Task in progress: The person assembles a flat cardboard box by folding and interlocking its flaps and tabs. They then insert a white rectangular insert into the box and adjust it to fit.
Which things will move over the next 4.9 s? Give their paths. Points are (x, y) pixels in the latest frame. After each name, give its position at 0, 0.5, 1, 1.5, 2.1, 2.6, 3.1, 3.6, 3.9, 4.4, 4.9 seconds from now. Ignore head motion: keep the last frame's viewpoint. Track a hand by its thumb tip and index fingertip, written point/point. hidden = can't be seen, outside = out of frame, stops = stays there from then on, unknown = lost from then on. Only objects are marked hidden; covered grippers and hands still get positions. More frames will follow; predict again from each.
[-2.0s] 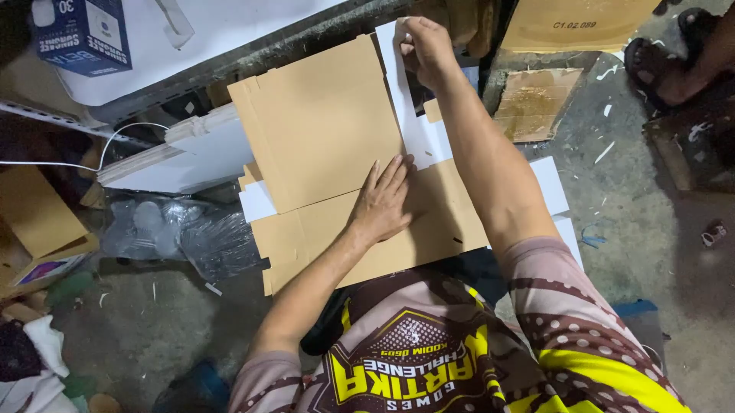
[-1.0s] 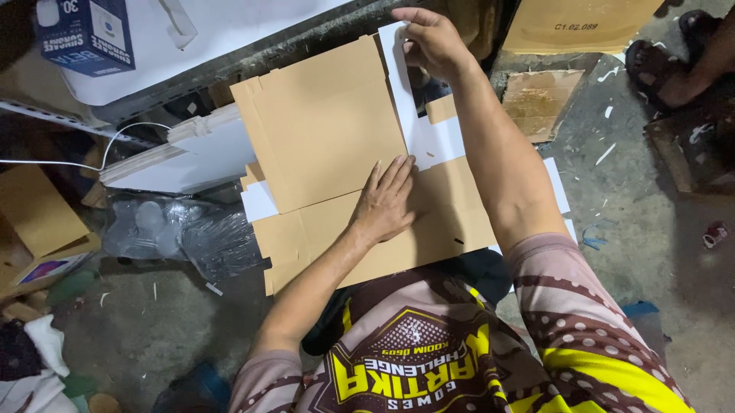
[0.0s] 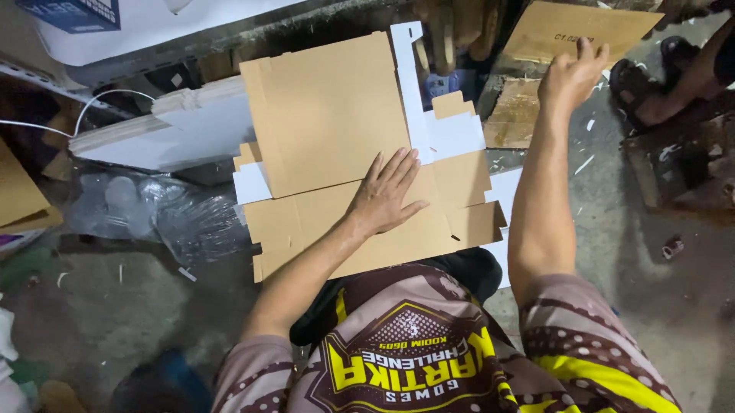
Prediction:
brown and white cardboard box blank: (354, 161) (352, 156) (352, 157) (360, 155) (358, 156) (364, 157) (363, 156) (364, 156) (362, 153) (363, 146) (363, 142)
left hand: (424, 203)/(415, 160) (426, 201)/(417, 158) (421, 203)/(413, 156) (398, 211)/(394, 215) (263, 155)/(250, 142) (276, 140)/(259, 135) (274, 131)/(272, 134) (282, 131)/(283, 133) (295, 127)/(279, 132) (296, 151)/(287, 158) (288, 147)/(287, 154)
right hand: (569, 58)/(582, 38) (402, 117)/(402, 104) (430, 114)/(435, 89) (357, 163)/(348, 151) (340, 176)/(327, 166) (341, 180)/(328, 169) (340, 185)/(329, 169) (339, 183)/(328, 168) (315, 198)/(307, 173) (330, 194)/(298, 187) (333, 187)/(304, 181)

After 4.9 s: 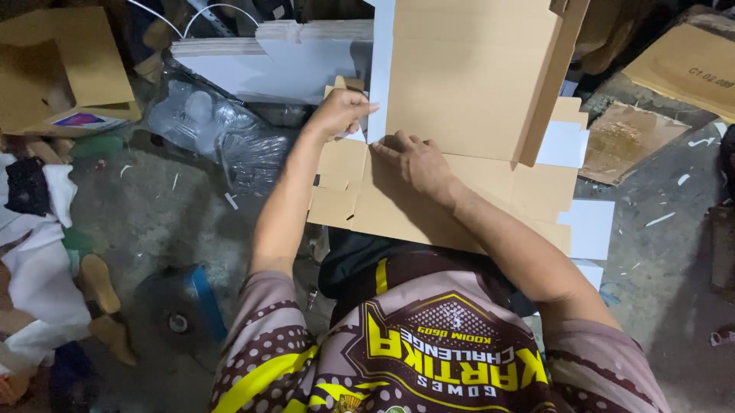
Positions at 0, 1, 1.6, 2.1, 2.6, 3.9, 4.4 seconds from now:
brown and white cardboard box blank: (448, 126) (449, 136) stops
left hand: (372, 108)/(367, 115) (373, 74)/(369, 90) (372, 38)/(374, 51) (357, 14)/outside (360, 20)/(367, 3) (358, 30)/(352, 30) (376, 64)/(366, 52)
right hand: (402, 162)/(375, 147) (392, 180)/(375, 159) (390, 180)/(376, 160) (390, 180)/(375, 160) (389, 180)/(376, 160) (386, 172)/(378, 163) (400, 179)/(382, 151)

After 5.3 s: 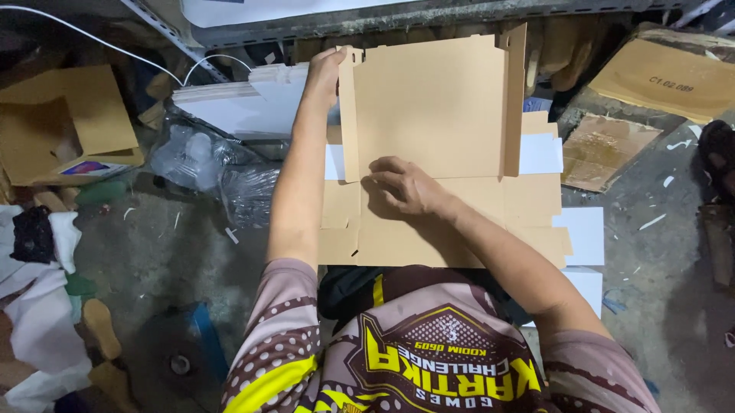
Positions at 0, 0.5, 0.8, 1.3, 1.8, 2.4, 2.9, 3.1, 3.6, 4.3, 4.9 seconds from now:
left hand: (343, 50)/(352, 51) (334, 47)/(342, 42) (339, 49)/(347, 43) (348, 94)/(355, 83) (327, 42)/(363, 70) (346, 98)/(348, 99) (347, 86)/(349, 96) (349, 91)/(348, 103) (351, 114)/(351, 109) (358, 121)/(360, 113) (358, 120)/(359, 112)
right hand: (386, 197)/(370, 178) (386, 201)/(370, 181) (387, 199)/(371, 181) (384, 192)/(372, 176) (382, 191)/(369, 180) (384, 191)/(370, 180) (386, 192)/(371, 178) (384, 192)/(370, 178) (382, 192)/(370, 176) (519, 48)/(542, 27) (544, 56)/(529, 58)

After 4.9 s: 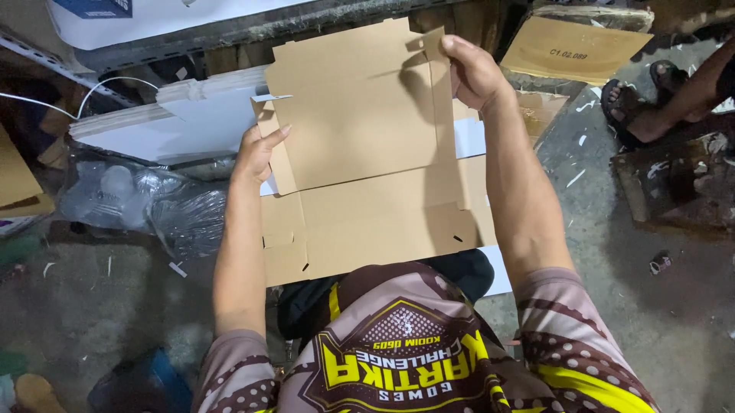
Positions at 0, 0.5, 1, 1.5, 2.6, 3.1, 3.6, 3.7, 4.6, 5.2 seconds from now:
brown and white cardboard box blank: (365, 156) (366, 154) (367, 154) (366, 154) (368, 153) (367, 152) (363, 158) (364, 161) (365, 175) (366, 178)
left hand: (284, 131)/(285, 122) (284, 132)/(285, 124) (283, 132)/(284, 124) (284, 132)/(286, 123) (285, 131)/(287, 124) (282, 133)/(287, 123) (283, 135)/(279, 117) (282, 135)/(281, 119) (250, 104)/(249, 99) (258, 96)/(274, 95)
right hand: (449, 44)/(436, 47) (438, 77)/(435, 77) (445, 59)/(445, 78) (440, 63)/(435, 53) (442, 78)/(426, 55) (355, 40)/(355, 22) (339, 36)/(341, 30) (340, 44)/(344, 45) (351, 96)/(356, 94) (389, 105)/(364, 51)

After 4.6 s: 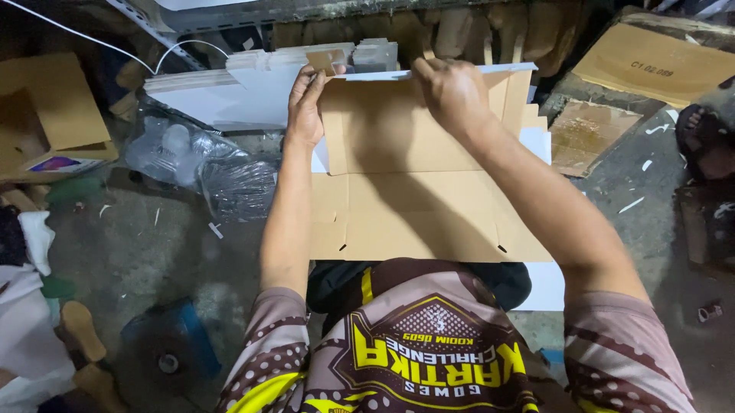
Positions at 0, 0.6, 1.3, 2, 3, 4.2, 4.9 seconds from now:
left hand: (319, 77)/(319, 72) (328, 70)/(340, 72) (331, 74)/(342, 79) (341, 91)/(344, 84) (347, 91)/(346, 85) (335, 84)/(337, 83) (333, 81)/(336, 80)
right hand: (421, 81)/(427, 80) (460, 95)/(449, 34) (554, 49)/(555, 48) (506, 79)/(504, 74) (440, 76)/(445, 64) (392, 76)/(405, 69) (449, 81)/(444, 53)

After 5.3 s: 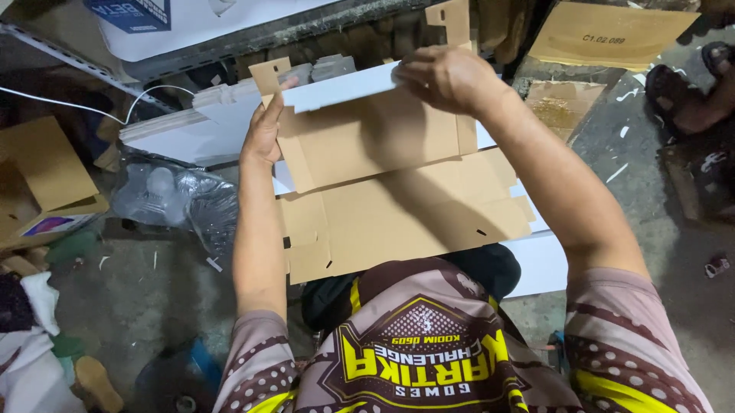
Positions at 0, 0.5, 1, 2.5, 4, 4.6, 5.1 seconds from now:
left hand: (280, 97)/(293, 83) (284, 92)/(283, 78) (286, 93)/(286, 82) (289, 106)/(287, 97) (292, 92)/(290, 92) stops
right hand: (403, 77)/(401, 70) (384, 46)/(389, 38) (356, 48)/(360, 43) (372, 100)/(366, 80) (320, 80)/(332, 73) (389, 66)/(402, 55) (413, 57)/(422, 49)

